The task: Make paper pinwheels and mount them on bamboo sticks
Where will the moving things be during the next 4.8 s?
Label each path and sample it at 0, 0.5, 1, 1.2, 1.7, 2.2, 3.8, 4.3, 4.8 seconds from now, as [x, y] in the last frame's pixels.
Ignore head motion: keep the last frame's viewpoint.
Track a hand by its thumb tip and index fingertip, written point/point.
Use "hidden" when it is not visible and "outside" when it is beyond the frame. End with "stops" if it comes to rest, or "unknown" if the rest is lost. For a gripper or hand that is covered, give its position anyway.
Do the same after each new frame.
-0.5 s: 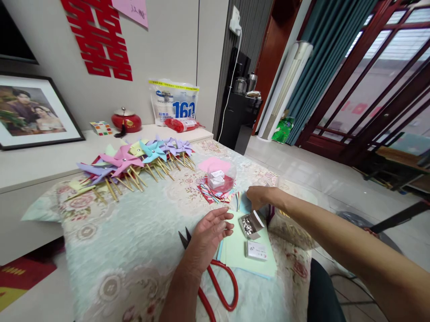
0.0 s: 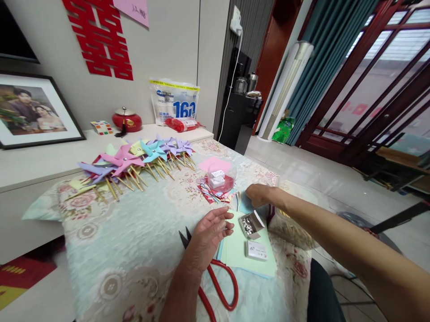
light blue paper square: [243, 204] [243, 204] [243, 204] [243, 204] [243, 204] [243, 204] [243, 204] [251, 204] [227, 192]
left hand: [227, 221]/[228, 211] [227, 221]/[227, 210] [226, 220]/[228, 210] [225, 220]/[227, 210] [224, 219]/[227, 210] [224, 217]/[225, 210] [244, 206]/[243, 194] [247, 201]/[247, 202] [238, 193]/[232, 193]
right hand: [249, 206]/[252, 202] [250, 206]/[244, 200] [250, 206]/[244, 201] [251, 205]/[244, 201] [249, 204]/[243, 201] [254, 191]/[247, 188] unknown

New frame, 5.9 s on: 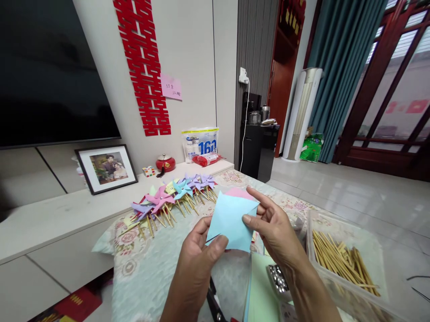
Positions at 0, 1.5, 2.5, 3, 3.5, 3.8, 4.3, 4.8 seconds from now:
light blue paper square: [232, 221] [207, 253] [214, 263] [213, 263] [214, 270] [217, 272] [217, 252] [216, 255]
left hand: [230, 234]/[225, 219] [209, 248]/[183, 234] [212, 247]/[213, 250] [209, 248]/[214, 247] [213, 253]/[217, 252] [217, 255]/[221, 252] [201, 249]/[211, 239] [211, 256]/[209, 244]
right hand: [244, 215]/[247, 188] [218, 245]/[215, 245] [216, 251]/[219, 256] [216, 253]/[216, 256] [215, 259]/[207, 256] [214, 258]/[211, 260] [218, 244]/[221, 245] [217, 248]/[220, 245]

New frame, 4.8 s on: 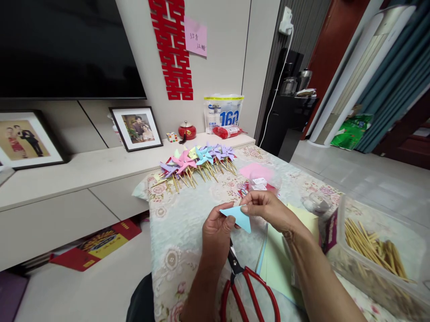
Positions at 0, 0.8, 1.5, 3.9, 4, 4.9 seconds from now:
light blue paper square: [238, 216] [230, 213] [232, 215] [213, 209] [216, 209] [243, 221]
red-handled scissors: [238, 272] [238, 272] [238, 272] hidden [272, 250] [271, 211]
left hand: [236, 215]/[232, 206] [230, 209]/[228, 217] [234, 211]/[233, 213] [214, 212]/[208, 213] [219, 214]/[213, 211] [229, 211]/[231, 208]

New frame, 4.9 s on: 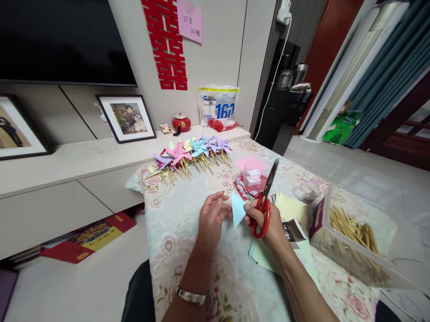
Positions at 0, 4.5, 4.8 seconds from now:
light blue paper square: [237, 208] [218, 202] [222, 202]
red-handled scissors: [264, 199] [258, 241] [264, 237]
left hand: [224, 199]/[226, 196] [216, 200]/[212, 201] [223, 200]/[216, 202]
right hand: [243, 204]/[250, 211] [248, 260]/[247, 265] [245, 250]/[245, 250]

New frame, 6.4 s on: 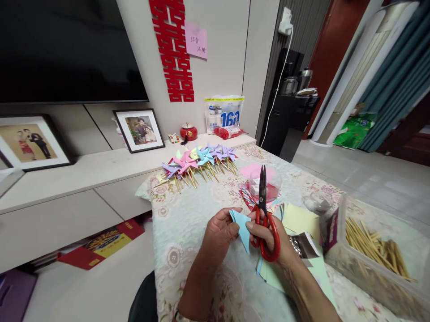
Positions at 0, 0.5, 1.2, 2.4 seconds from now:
light blue paper square: [242, 227] [248, 220] [239, 218] [246, 222]
red-handled scissors: [263, 210] [276, 207] [275, 210] [273, 228]
left hand: [240, 224]/[240, 212] [240, 216]/[251, 239] [238, 216]/[238, 208] [244, 217]/[244, 219]
right hand: [246, 222]/[247, 225] [255, 219]/[256, 211] [252, 221]/[257, 213] [253, 236]/[260, 223]

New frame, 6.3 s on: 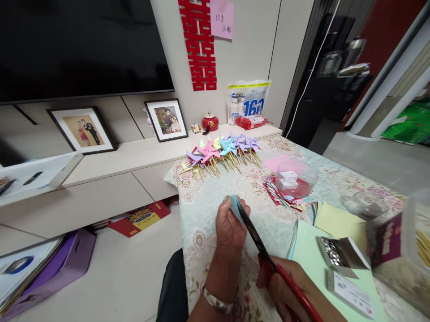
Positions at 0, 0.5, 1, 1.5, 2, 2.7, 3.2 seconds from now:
light blue paper square: [236, 207] [232, 203] [230, 202] [243, 202] [256, 208] [285, 223] [289, 224]
red-handled scissors: [267, 258] [258, 247] [254, 242] [248, 250] [252, 254] [255, 251] [255, 251]
left hand: [233, 199]/[229, 208] [226, 196]/[225, 198] [222, 195]/[220, 196] [237, 196]/[234, 196] [253, 200]/[248, 205] [285, 216]/[284, 211] [285, 220]/[286, 211]

